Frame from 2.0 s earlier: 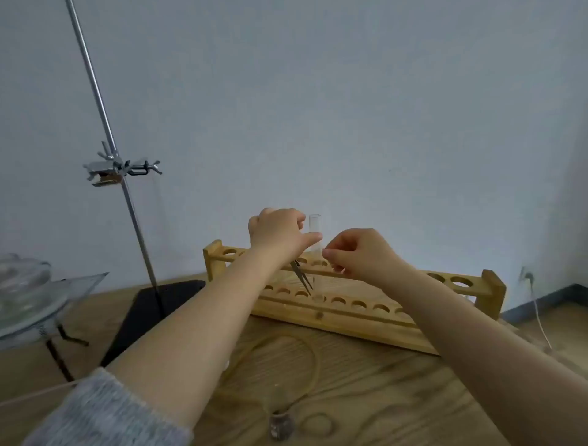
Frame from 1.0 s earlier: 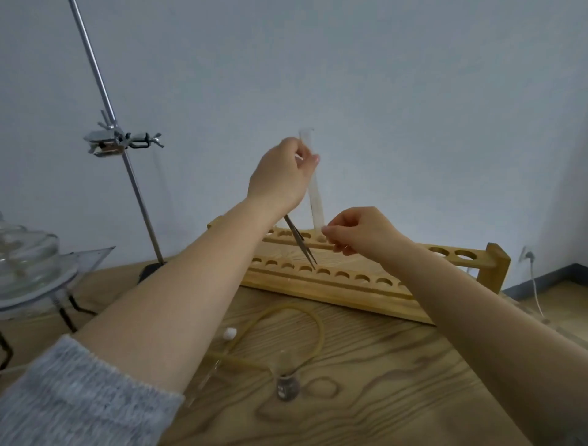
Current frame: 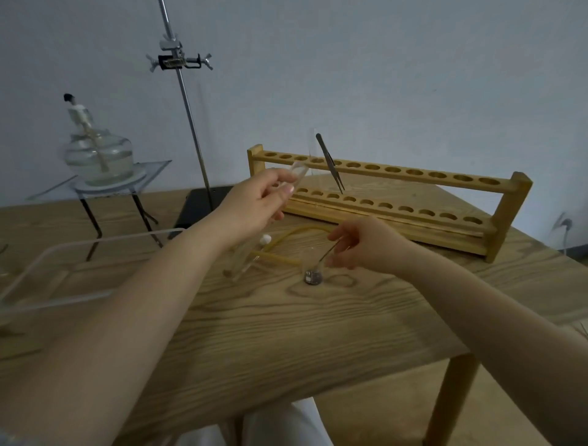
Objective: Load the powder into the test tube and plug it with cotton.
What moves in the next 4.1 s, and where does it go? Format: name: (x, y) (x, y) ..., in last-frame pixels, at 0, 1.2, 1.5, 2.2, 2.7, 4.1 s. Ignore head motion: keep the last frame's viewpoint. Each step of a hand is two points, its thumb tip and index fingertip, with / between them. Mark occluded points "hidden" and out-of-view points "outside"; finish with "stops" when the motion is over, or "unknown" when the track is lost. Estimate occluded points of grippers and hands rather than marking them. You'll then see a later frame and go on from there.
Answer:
glass test tube: (265, 219) (278, 234) stops
metal spatula: (330, 250) (322, 246) (327, 242) (335, 240) (322, 244) (347, 217)
left hand: (291, 183)/(300, 174) (296, 228)/(302, 211) (295, 230)/(299, 218) (295, 231)/(299, 219) (294, 233)/(298, 220) (288, 229)/(292, 222)
right hand: (323, 265)/(326, 241) (320, 223)/(321, 229) (323, 218)/(323, 225) (337, 213)/(337, 218) (317, 220)/(315, 222) (356, 206)/(351, 210)

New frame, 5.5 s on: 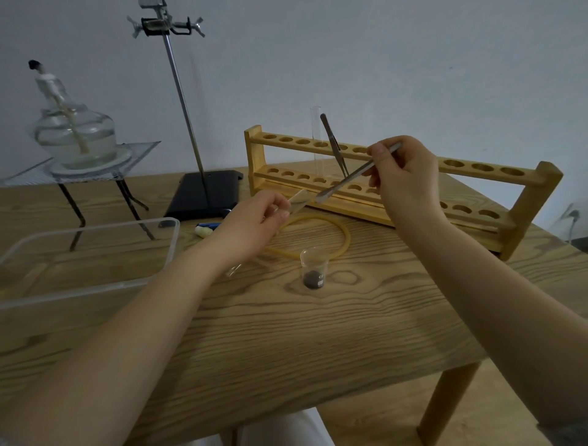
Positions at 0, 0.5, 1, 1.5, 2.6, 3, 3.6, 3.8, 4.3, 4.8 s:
glass test tube: (274, 223) (271, 224) (266, 214) (252, 194) (234, 200) (233, 201) (230, 202) (232, 201) stops
metal spatula: (354, 176) (327, 239) (327, 232) (318, 223) stops
metal tweezers: (334, 146) (334, 146) (334, 146) (333, 142) (283, 184) (277, 193) (297, 153) (308, 124) (303, 122) (298, 129)
white cotton ball: hidden hidden hidden (262, 226) (262, 226) (258, 228) (268, 186) (272, 151) stops
left hand: (289, 208)/(294, 204) (291, 205)/(295, 200) (291, 191)/(296, 183) (279, 160)/(284, 156) (255, 165)/(260, 162) (255, 167)/(259, 164) (251, 169)/(255, 164) (252, 169)/(255, 166) (258, 172)/(261, 168) (263, 171)/(267, 165)
right hand: (378, 142)/(369, 148) (322, 211)/(325, 209) (320, 188)/(327, 188) (322, 144)/(338, 130) (280, 185)/(285, 181) (275, 196)/(280, 192) (296, 151)/(302, 147) (312, 120)/(317, 116) (305, 117)/(310, 112) (299, 124)/(305, 120)

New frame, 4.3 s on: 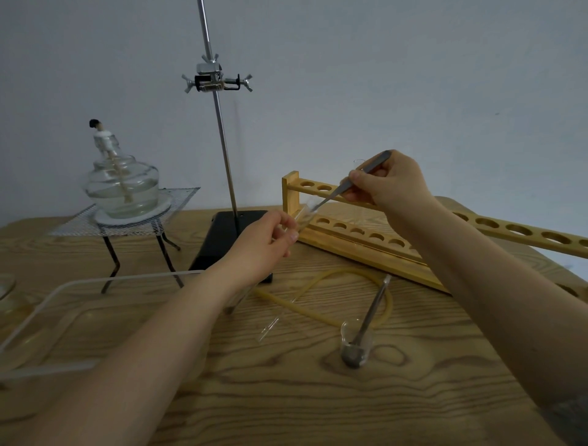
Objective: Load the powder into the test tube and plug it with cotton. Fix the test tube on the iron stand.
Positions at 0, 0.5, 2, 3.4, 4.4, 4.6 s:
glass test tube: (269, 258) (272, 258) (279, 255) (281, 256) (235, 251) (232, 253)
metal tweezers: (350, 182) (345, 190) (392, 161) (381, 203) (364, 180) (364, 180)
white cotton ball: (311, 209) (311, 214) (309, 217) (311, 216) (245, 201) (240, 202)
yellow rubber tubing with stopper: (390, 302) (390, 302) (390, 302) (390, 302) (381, 283) (384, 286)
left hand: (297, 229)/(301, 224) (303, 228)/(307, 222) (306, 224)/(308, 215) (307, 224)/(308, 213) (247, 208)/(249, 201) (241, 209)/(245, 201)
right hand: (351, 175)/(356, 170) (345, 183)/(350, 178) (390, 154)/(397, 150) (372, 193)/(387, 176) (258, 287)/(262, 285) (255, 286)/(258, 284)

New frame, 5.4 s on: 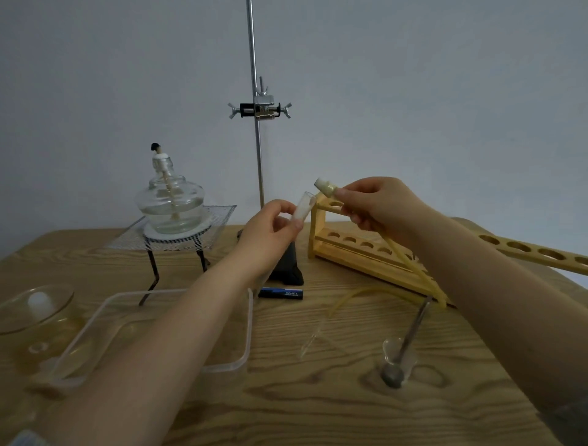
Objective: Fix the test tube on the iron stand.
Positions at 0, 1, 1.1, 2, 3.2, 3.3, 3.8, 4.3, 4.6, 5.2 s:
glass test tube: (282, 246) (267, 246) (267, 246) (270, 251) (308, 132) (311, 130) (343, 121) (344, 116) (353, 116) (330, 113)
white cotton ball: (301, 211) (307, 242) (307, 243) (314, 246) (375, 133) (379, 131) (402, 127) (402, 120) (409, 121) (387, 116)
yellow rubber tubing with stopper: (438, 298) (433, 292) (434, 292) (434, 294) (444, 277) (447, 283) (448, 281) (445, 278) (444, 279) (433, 279)
left hand: (303, 215)/(303, 208) (303, 245)/(312, 231) (305, 246)/(314, 232) (315, 250)/(321, 234) (256, 143)/(259, 115) (256, 140)/(260, 110) (256, 121)/(265, 102) (255, 122)/(259, 97) (254, 123)/(268, 103) (250, 119)/(265, 94)
right hand: (335, 192)/(336, 196) (335, 238)/(337, 242) (337, 238)/(339, 243) (331, 247)/(332, 246) (395, 114)/(380, 117) (400, 112)/(384, 116) (428, 111)/(410, 117) (429, 106)/(412, 111) (437, 108)/(420, 113) (408, 102)/(393, 107)

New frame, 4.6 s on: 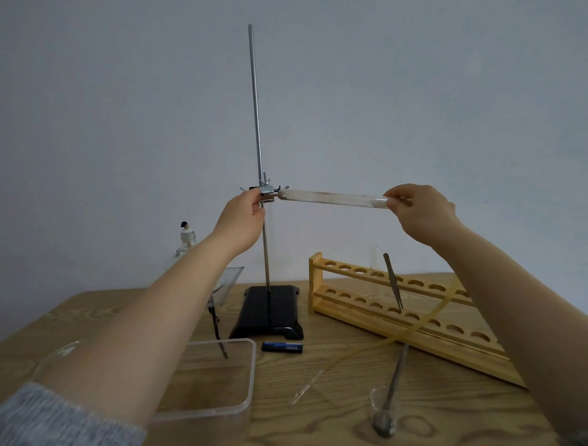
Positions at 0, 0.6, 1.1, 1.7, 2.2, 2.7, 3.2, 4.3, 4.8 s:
glass test tube: (333, 199) (316, 196) (279, 194) (265, 196) (260, 197) stops
white cotton ball: (375, 201) (358, 198) (318, 193) (302, 191) stops
yellow rubber tubing with stopper: (415, 327) (405, 327) (385, 321) (363, 297) (364, 293) (356, 296) stops
left hand: (258, 206)/(270, 191) (256, 204)/(267, 185) (240, 197)/(250, 181) (263, 177)/(266, 178) (278, 183)/(270, 200) (277, 184)/(269, 201) (278, 184)/(268, 197) stops
right hand: (392, 193)/(382, 195) (372, 188)/(362, 191) (329, 184)/(321, 188) (311, 183)/(301, 186) (309, 183)/(300, 189) (276, 163)/(274, 169) (261, 183)/(274, 186) (265, 176)/(270, 172) (271, 178)/(270, 175)

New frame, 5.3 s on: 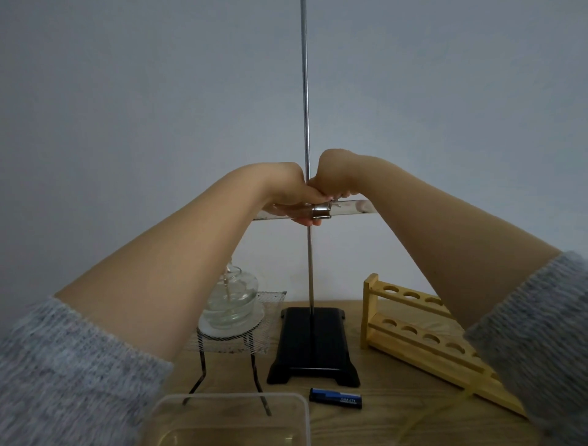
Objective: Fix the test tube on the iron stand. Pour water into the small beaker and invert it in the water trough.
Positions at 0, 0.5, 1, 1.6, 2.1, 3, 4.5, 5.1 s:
glass test tube: (314, 211) (315, 210) (317, 210) (316, 210) (316, 210) (318, 210) (319, 212) (309, 222)
white cotton ball: (365, 207) (366, 205) (368, 205) (367, 205) (367, 205) (369, 206) hidden (369, 220)
left hand: (332, 195)/(318, 210) (334, 191)/(318, 210) (335, 191)/(320, 209) (335, 192)/(319, 209) (337, 191)/(321, 208) (313, 188)/(309, 195) (297, 214)/(295, 180) (246, 296)/(254, 267)
right hand: (320, 186)/(332, 193) (321, 194)/(310, 194) (311, 190)/(330, 186) (314, 189)/(324, 190) (312, 187)/(329, 192) (327, 195)/(341, 209) (338, 208)/(340, 193) (286, 305)/(288, 292)

